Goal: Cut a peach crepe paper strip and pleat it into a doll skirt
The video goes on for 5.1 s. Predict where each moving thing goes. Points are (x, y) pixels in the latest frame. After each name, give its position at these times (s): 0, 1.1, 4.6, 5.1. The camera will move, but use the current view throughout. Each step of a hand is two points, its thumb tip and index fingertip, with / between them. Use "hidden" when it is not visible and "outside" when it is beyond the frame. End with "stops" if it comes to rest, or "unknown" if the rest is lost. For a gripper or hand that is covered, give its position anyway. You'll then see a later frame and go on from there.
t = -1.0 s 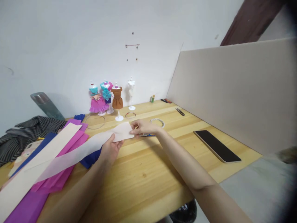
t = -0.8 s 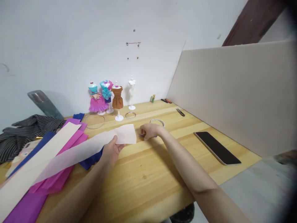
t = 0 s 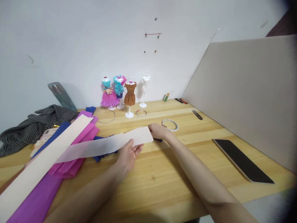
peach crepe paper strip: (111, 144) (111, 140) (121, 127) (118, 131)
blue-handled snips: (157, 139) (154, 123) (140, 131) (135, 135)
left hand: (134, 140)/(134, 138) (133, 136)/(131, 138) (136, 139)/(133, 162) (130, 140)/(130, 141)
right hand: (150, 133)/(149, 134) (142, 129)/(149, 129) (130, 136)/(133, 136) (127, 137)/(132, 140)

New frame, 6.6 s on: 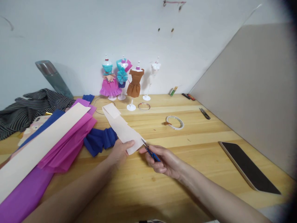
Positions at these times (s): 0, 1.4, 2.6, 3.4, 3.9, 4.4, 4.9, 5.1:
right hand: (148, 146)/(142, 152) (149, 149)/(144, 154) (147, 148)/(144, 154) (151, 148)/(148, 155) (149, 149)/(146, 156) (148, 148)/(147, 155) (149, 149)/(149, 155) (148, 150)/(149, 156)

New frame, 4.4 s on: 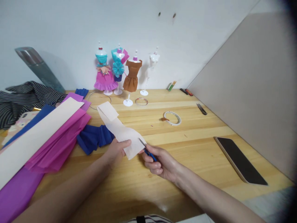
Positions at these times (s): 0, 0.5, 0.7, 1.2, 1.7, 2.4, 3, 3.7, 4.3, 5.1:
left hand: (134, 140)/(136, 135) (133, 138)/(135, 136) (131, 133)/(133, 134) (133, 136)/(133, 135) stops
right hand: (145, 146)/(144, 153) (145, 147)/(145, 153) (145, 147)/(146, 153) (146, 146)/(150, 154) (145, 145)/(149, 154) (144, 145)/(148, 153) (143, 144)/(147, 150) (144, 146)/(148, 153) stops

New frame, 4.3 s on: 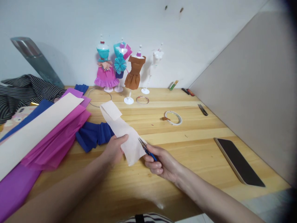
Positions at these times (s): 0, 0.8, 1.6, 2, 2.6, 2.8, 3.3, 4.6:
peach crepe paper strip: (121, 129) (121, 129) (122, 130) (123, 131) (123, 131) (124, 132) (124, 132) (125, 134)
blue-handled snips: (148, 152) (146, 147) (146, 148) (147, 150) (145, 149) (145, 150) (145, 149) (144, 147)
left hand: (132, 134)/(132, 133) (133, 135)/(134, 136) (133, 136)/(134, 136) (132, 133)/(133, 136) (134, 136)/(136, 139) (133, 135)/(135, 137) (133, 135)/(133, 136) (134, 135)/(137, 136)
right hand: (147, 145)/(148, 152) (145, 142)/(147, 151) (143, 144)/(147, 151) (144, 144)/(149, 154) (142, 143)/(146, 152) (141, 143)/(145, 151) (141, 143)/(145, 150) (140, 139)/(145, 147)

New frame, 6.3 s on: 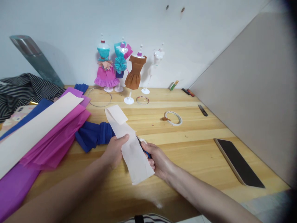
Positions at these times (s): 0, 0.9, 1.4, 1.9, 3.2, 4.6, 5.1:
peach crepe paper strip: (128, 139) (130, 141) (130, 142) (131, 143) hidden (131, 146) (132, 147)

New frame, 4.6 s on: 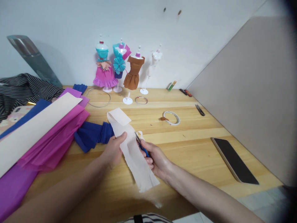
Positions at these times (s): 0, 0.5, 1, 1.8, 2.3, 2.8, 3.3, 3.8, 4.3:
peach crepe paper strip: (130, 146) (130, 146) (130, 147) (130, 149) (130, 149) (130, 150) (129, 144) (127, 142) (125, 138)
blue-handled snips: (143, 147) (141, 145) (142, 145) (141, 144) (142, 145) (144, 145) (146, 148) (145, 141) (144, 130)
right hand: (139, 139)/(139, 147) (137, 138)/(139, 148) (139, 138)/(142, 149) (137, 135)/(138, 143) (138, 137)/(138, 144) (140, 137)/(139, 144) (139, 157)/(140, 155) unknown

